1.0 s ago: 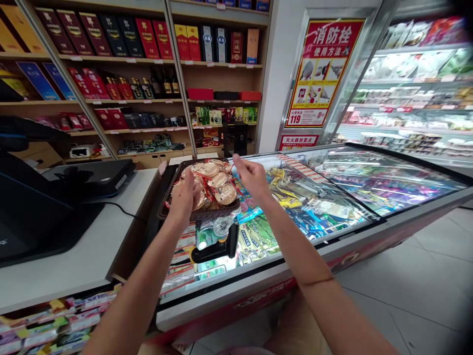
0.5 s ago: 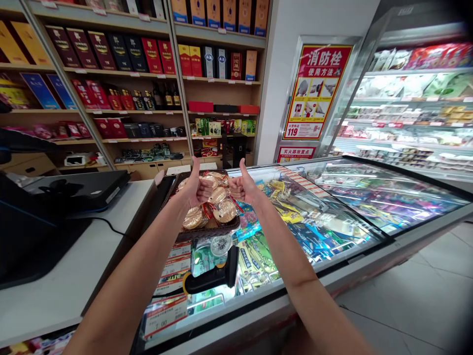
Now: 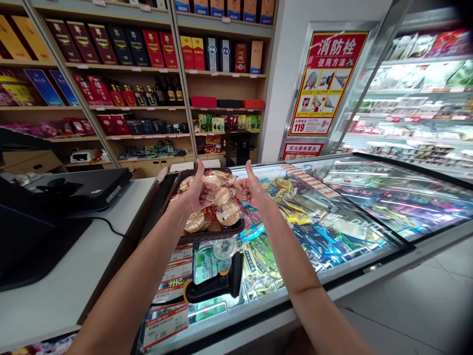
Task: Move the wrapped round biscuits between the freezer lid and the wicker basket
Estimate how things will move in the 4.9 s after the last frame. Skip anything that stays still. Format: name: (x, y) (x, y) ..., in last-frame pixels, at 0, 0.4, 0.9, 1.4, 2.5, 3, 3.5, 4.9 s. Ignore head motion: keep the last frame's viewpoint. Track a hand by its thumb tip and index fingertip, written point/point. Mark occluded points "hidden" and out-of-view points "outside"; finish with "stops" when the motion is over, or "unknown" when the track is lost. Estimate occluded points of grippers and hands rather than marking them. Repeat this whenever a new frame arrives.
black handheld barcode scanner: (219, 283) (219, 283) (217, 258) (176, 173) (204, 178) (194, 177) (192, 176) (202, 178)
wrapped round biscuit pack: hidden hidden hidden hidden (248, 173) (264, 175) (278, 177) (278, 177)
wrapped round biscuit pack: hidden hidden hidden hidden hidden (219, 190) (218, 190) (289, 189)
wrapped round biscuit pack: (228, 213) (228, 213) (228, 213) (228, 213) (228, 213) (228, 213) (228, 213) (233, 200)
left hand: (203, 159)/(205, 189) (231, 299)/(225, 260) (211, 278)/(216, 250) (191, 181)/(184, 187) (213, 183)/(203, 198) (204, 183)/(192, 194) (202, 181)/(191, 195) (210, 185)/(198, 198)
right hand: (249, 160)/(245, 187) (227, 179)/(239, 193) (220, 181)/(222, 176) unknown

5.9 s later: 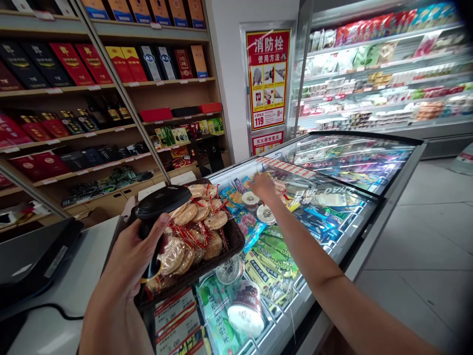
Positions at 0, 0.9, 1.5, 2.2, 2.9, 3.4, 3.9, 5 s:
black handheld barcode scanner: (157, 212) (179, 212) (166, 212) (158, 212) (159, 212) (186, 206) (150, 211) (169, 210)
wrapped round biscuit pack: hidden hidden hidden (184, 246) (210, 219) (229, 186) hidden hidden
left hand: (171, 212)/(163, 236) (192, 216)/(183, 230) (180, 217)/(169, 233) (172, 214)/(163, 233) (175, 214)/(165, 234) (197, 214)/(188, 230) (164, 213)/(158, 233) (183, 220)/(172, 236)

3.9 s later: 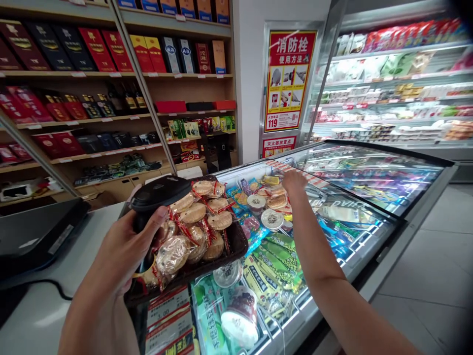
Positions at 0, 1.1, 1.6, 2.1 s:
black handheld barcode scanner: (156, 202) (174, 204) (187, 201) (166, 203)
left hand: (169, 207)/(161, 226) (188, 216)/(175, 231) (199, 210)/(187, 229) (180, 209)/(167, 229)

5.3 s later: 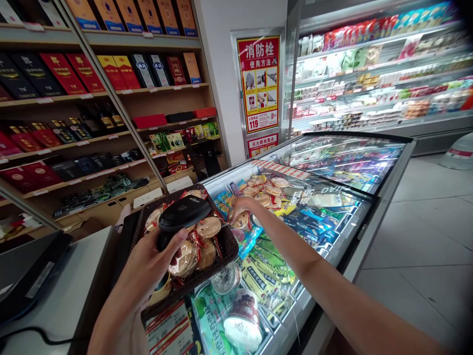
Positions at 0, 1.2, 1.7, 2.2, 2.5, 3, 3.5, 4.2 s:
black handheld barcode scanner: (180, 218) (167, 215) (158, 218) (176, 218) (189, 218) (161, 226) (131, 235) (144, 223)
wrapped round biscuit pack: (240, 219) (262, 180) hidden hidden hidden hidden hidden hidden
wrapped round biscuit pack: (208, 227) (208, 227) (208, 227) (223, 206) (223, 199) hidden hidden hidden
wrapped round biscuit pack: hidden hidden hidden hidden hidden hidden (187, 229) (192, 218)
left hand: (190, 230)/(181, 243) (178, 224)/(170, 239) (174, 225)/(164, 242) (185, 229)/(178, 240) (198, 228)/(187, 244) unknown
right hand: (232, 224)/(234, 214) (267, 179)/(268, 174) (216, 237)/(206, 219) (221, 192)/(218, 181) (224, 186)/(224, 178) unknown

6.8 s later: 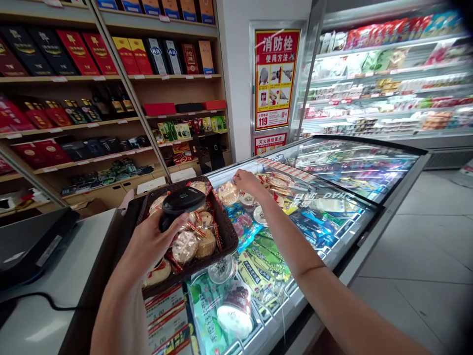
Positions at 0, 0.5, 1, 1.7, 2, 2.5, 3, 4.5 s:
black handheld barcode scanner: hidden (147, 209) (153, 210) (180, 209) (184, 209) hidden hidden (150, 209)
wrapped round biscuit pack: hidden (203, 246) (198, 230) (221, 201) (223, 199) hidden hidden hidden
wrapped round biscuit pack: hidden hidden hidden hidden hidden (178, 249) (160, 237) (243, 200)
right hand: (236, 179)/(235, 181) (227, 189)/(233, 193) (205, 213)/(208, 211) (227, 184)/(227, 185) (229, 182)/(230, 184) unknown

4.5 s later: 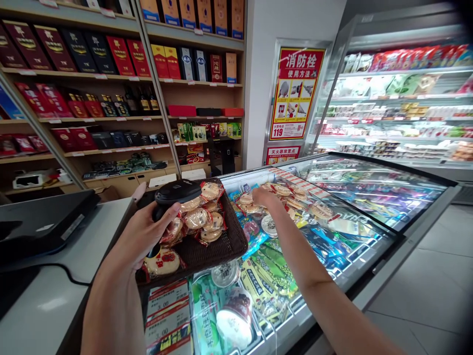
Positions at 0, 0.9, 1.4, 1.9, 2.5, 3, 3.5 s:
black handheld barcode scanner: (174, 199) (183, 200) (188, 199) (177, 198) (170, 199) (186, 199) (166, 199)
wrapped round biscuit pack: hidden hidden hidden hidden (194, 203) (215, 191) hidden
left hand: (184, 205)/(172, 220) (192, 207)/(185, 214) (197, 207)/(188, 216) (186, 207)/(175, 219) (180, 205)/(171, 217) (193, 207)/(184, 217) (177, 204)/(169, 215)
right hand: (257, 202)/(252, 199) (231, 184)/(230, 180) (234, 182)/(233, 178) (267, 185)/(263, 183) (204, 197)/(202, 203) (230, 183)/(226, 188) (281, 185)/(281, 184)

